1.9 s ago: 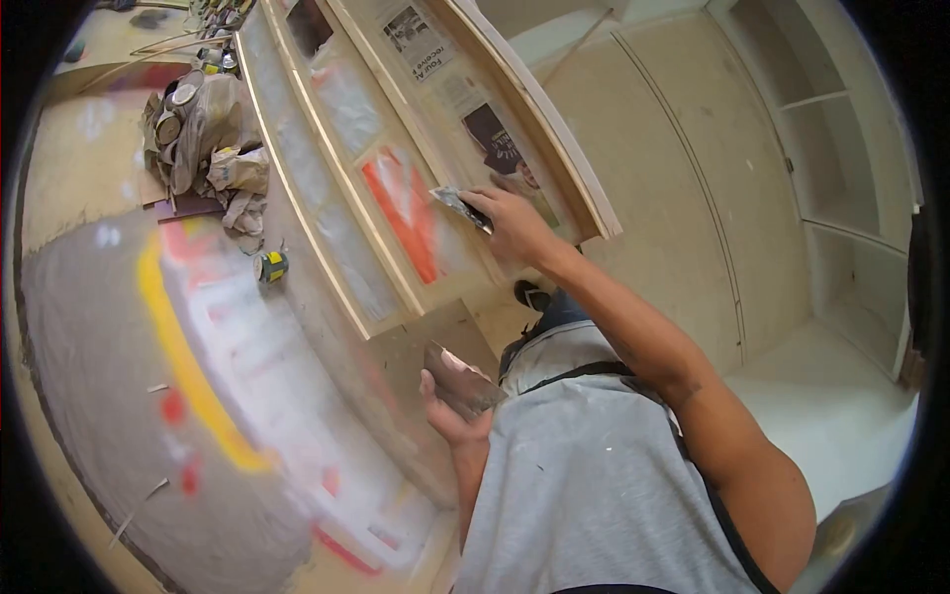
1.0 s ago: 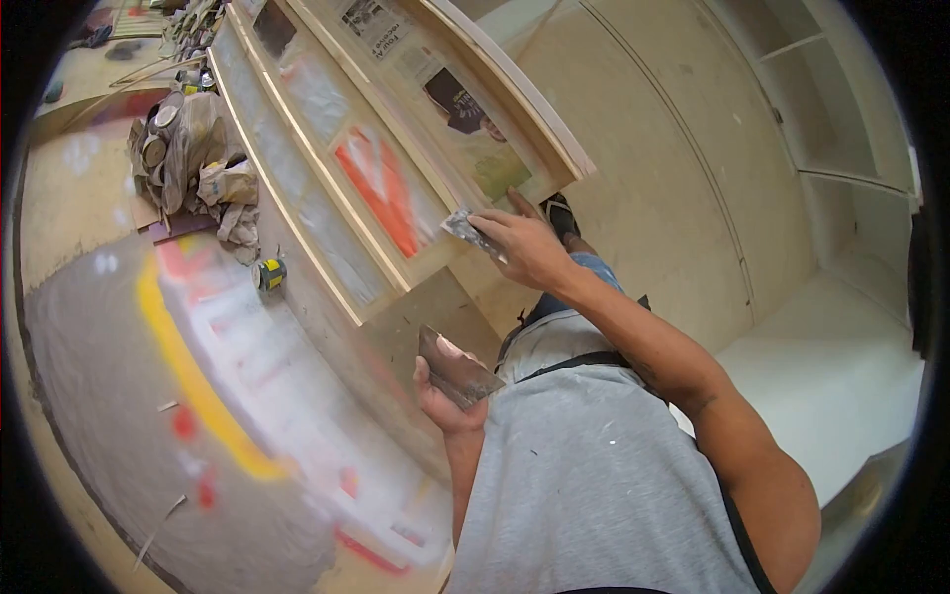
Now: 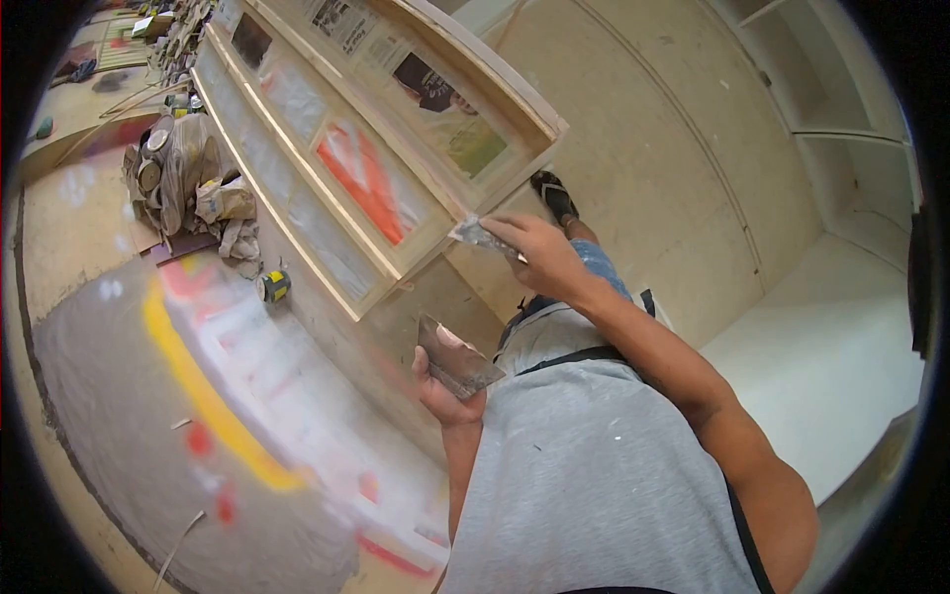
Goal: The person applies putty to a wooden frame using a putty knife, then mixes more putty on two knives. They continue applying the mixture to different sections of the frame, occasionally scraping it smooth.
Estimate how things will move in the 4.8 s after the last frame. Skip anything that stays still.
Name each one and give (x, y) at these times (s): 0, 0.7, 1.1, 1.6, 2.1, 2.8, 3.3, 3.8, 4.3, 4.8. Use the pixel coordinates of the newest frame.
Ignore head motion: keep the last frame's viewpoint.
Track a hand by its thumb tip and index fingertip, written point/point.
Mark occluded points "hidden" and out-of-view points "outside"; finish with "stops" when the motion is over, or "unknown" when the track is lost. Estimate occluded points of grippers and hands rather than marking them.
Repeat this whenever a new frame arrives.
small steel putty scraper with black grip: (484, 238) (486, 241) (465, 223) (502, 251) (419, 147) (343, 93) (339, 82) (368, 117) (411, 165) (448, 209)
wide metal putty scraper blade: (459, 359) (455, 356) (449, 358) (458, 334) (410, 352) (403, 336) (406, 338) (408, 328) (426, 332) (445, 337)
left hand: (412, 348)/(433, 331) (409, 345)/(432, 329) (407, 347)/(428, 331) (417, 322)/(439, 307) (350, 350)/(368, 325) (359, 334)/(369, 315) (364, 338)/(373, 319) (370, 326)/(380, 307) (385, 329)/(395, 306) (398, 330)/(413, 307)
right hand: (510, 257)/(486, 225) (515, 261)/(488, 227) (491, 241)/(468, 206) (530, 270)/(502, 235) (419, 159)/(391, 127) (365, 101)/(340, 89) (356, 88)/(341, 81) (384, 128)/(366, 110) (438, 179)/(412, 152) (477, 224)/(453, 196)

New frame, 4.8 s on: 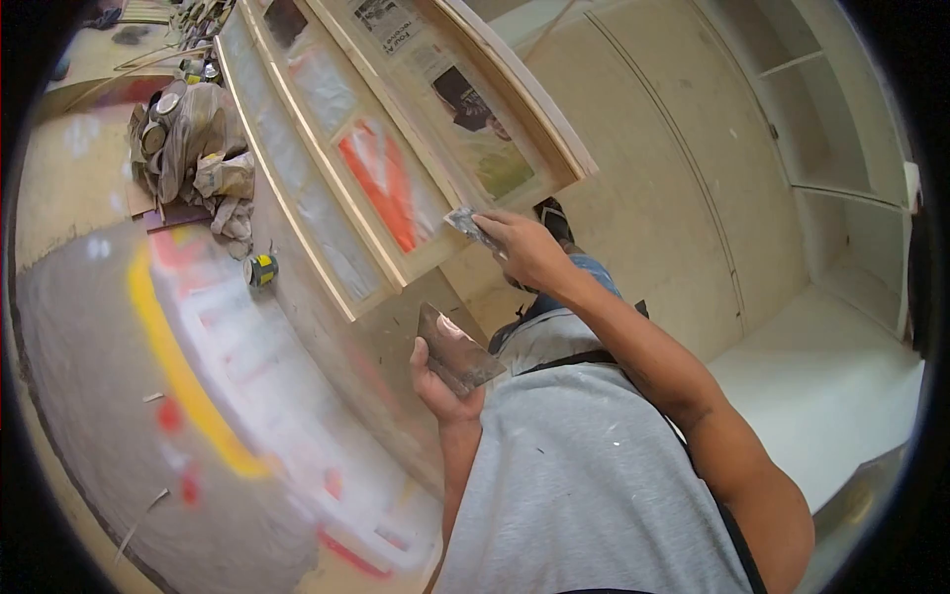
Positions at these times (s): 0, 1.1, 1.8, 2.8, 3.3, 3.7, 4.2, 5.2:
small steel putty scraper with black grip: (472, 229) (501, 281) (457, 215) (347, 77) (394, 255) (421, 115) (472, 240) (415, 180)
wide metal putty scraper blade: (457, 352) (440, 368) (396, 369) (374, 318) (377, 249) (411, 328) (393, 357) (382, 359)
left hand: (411, 340)/(429, 320) (388, 353)/(415, 324) (359, 363)/(377, 343) (338, 325)/(348, 298) (347, 252)/(364, 217) (355, 324)/(394, 294) (356, 366)/(364, 338) (346, 364)/(358, 340)
right hand: (497, 247)/(479, 217) (536, 312)/(498, 286) (479, 234)/(457, 205) (375, 71)/(347, 62) (392, 206)/(392, 235) (434, 146)/(440, 148) (515, 257)/(475, 223) (454, 203)/(424, 167)

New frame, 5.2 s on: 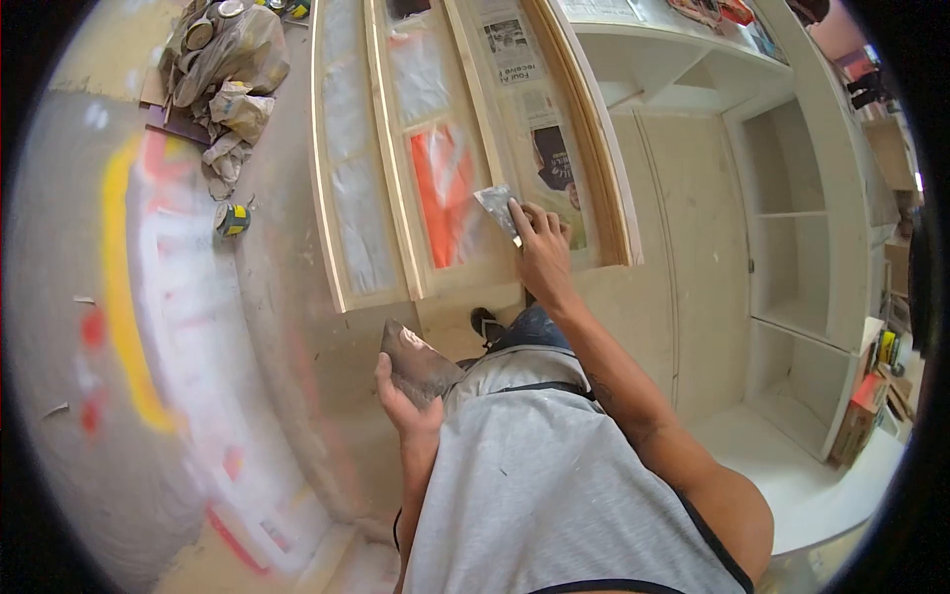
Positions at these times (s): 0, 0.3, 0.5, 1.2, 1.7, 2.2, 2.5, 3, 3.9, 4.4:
small steel putty scraper with black grip: (500, 209) (490, 175) (485, 147) (542, 77) (594, 196) (558, 193) (511, 96) (506, 145) (534, 283) (540, 313)
wide metal putty scraper blade: (419, 364) (420, 356) (422, 347) (470, 291) (532, 286) (480, 320) (461, 349) (436, 347) (471, 355) (475, 364)
left hand: (378, 357)/(397, 337) (381, 349)/(396, 331) (382, 343)/(397, 322) (424, 277)/(441, 258) (481, 263)/(511, 235) (427, 310)/(450, 280) (418, 342)/(434, 320) (395, 340)/(409, 320) (436, 339)/(455, 323) (445, 347)/(465, 334)
right hand: (523, 243)/(517, 202) (513, 203)/(506, 166) (509, 177)/(500, 139) (547, 107)/(543, 93) (618, 200)/(615, 215) (567, 224)/(569, 213) (518, 109)/(514, 95) (506, 158)/(503, 136) (545, 310)/(539, 280) (553, 337)/(547, 311)

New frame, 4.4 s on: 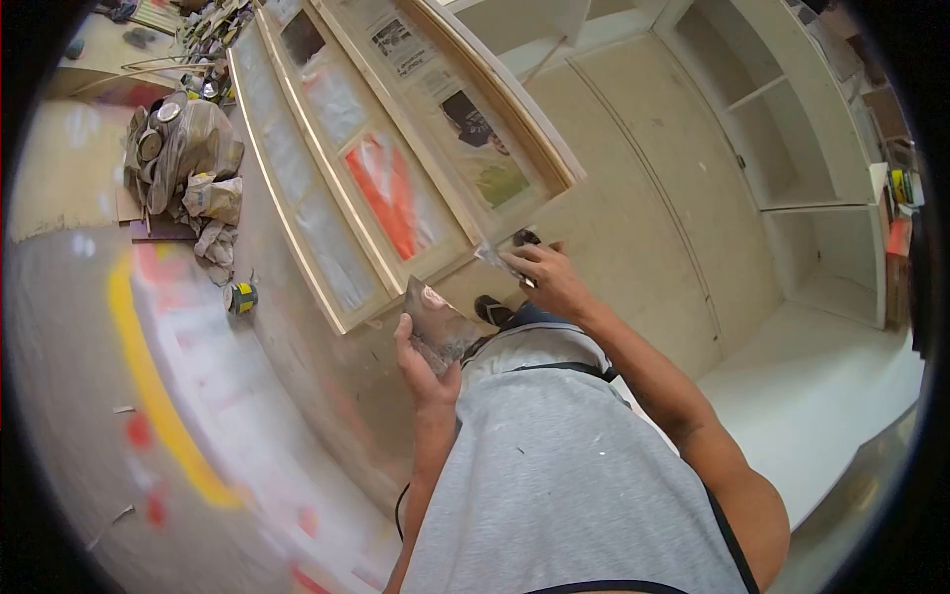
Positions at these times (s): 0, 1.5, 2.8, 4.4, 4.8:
small steel putty scraper with black grip: (500, 261) (400, 66) (378, 59) (355, 26) (348, 14)
wide metal putty scraper blade: (439, 325) (442, 181) (432, 236) (455, 228) (417, 160)
left hand: (403, 317)/(422, 301) (453, 208)/(439, 156) (453, 246)/(412, 225) (480, 229)/(438, 243) (399, 180)/(393, 167)
right hand: (524, 281)/(506, 257) (399, 63)/(407, 72) (380, 55)/(384, 62) (359, 24)/(358, 28) (345, 12)/(347, 18)

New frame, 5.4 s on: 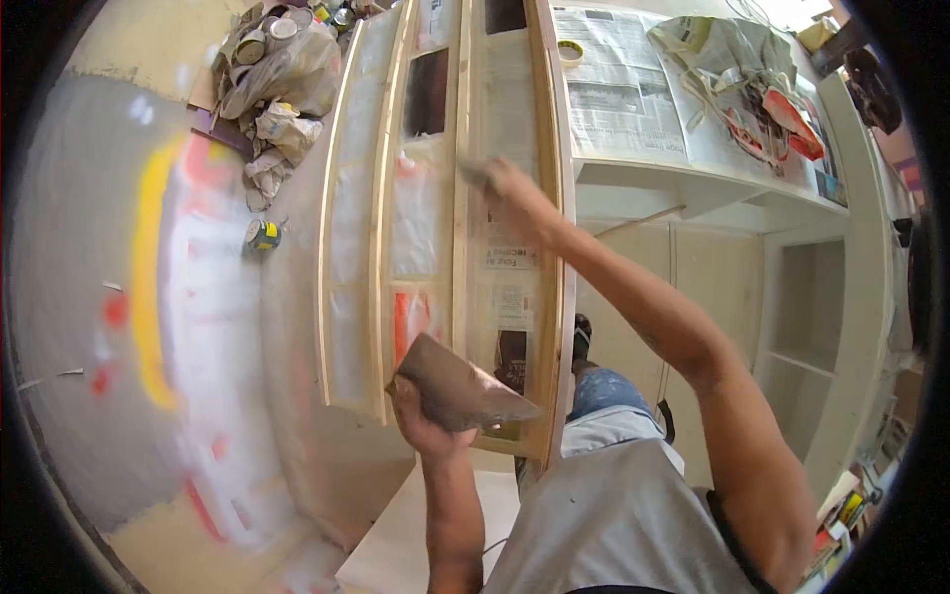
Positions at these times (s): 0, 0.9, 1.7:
small steel putty scraper with black grip: (477, 174) (470, 186) (469, 278)
wide metal putty scraper blade: (460, 389) (435, 449) (444, 454)
left hand: (388, 383)/(410, 360) (401, 445)/(414, 429) (414, 445)/(428, 431)
right hand: (481, 199)/(470, 183) (476, 200)/(468, 177) (478, 289)/(471, 267)

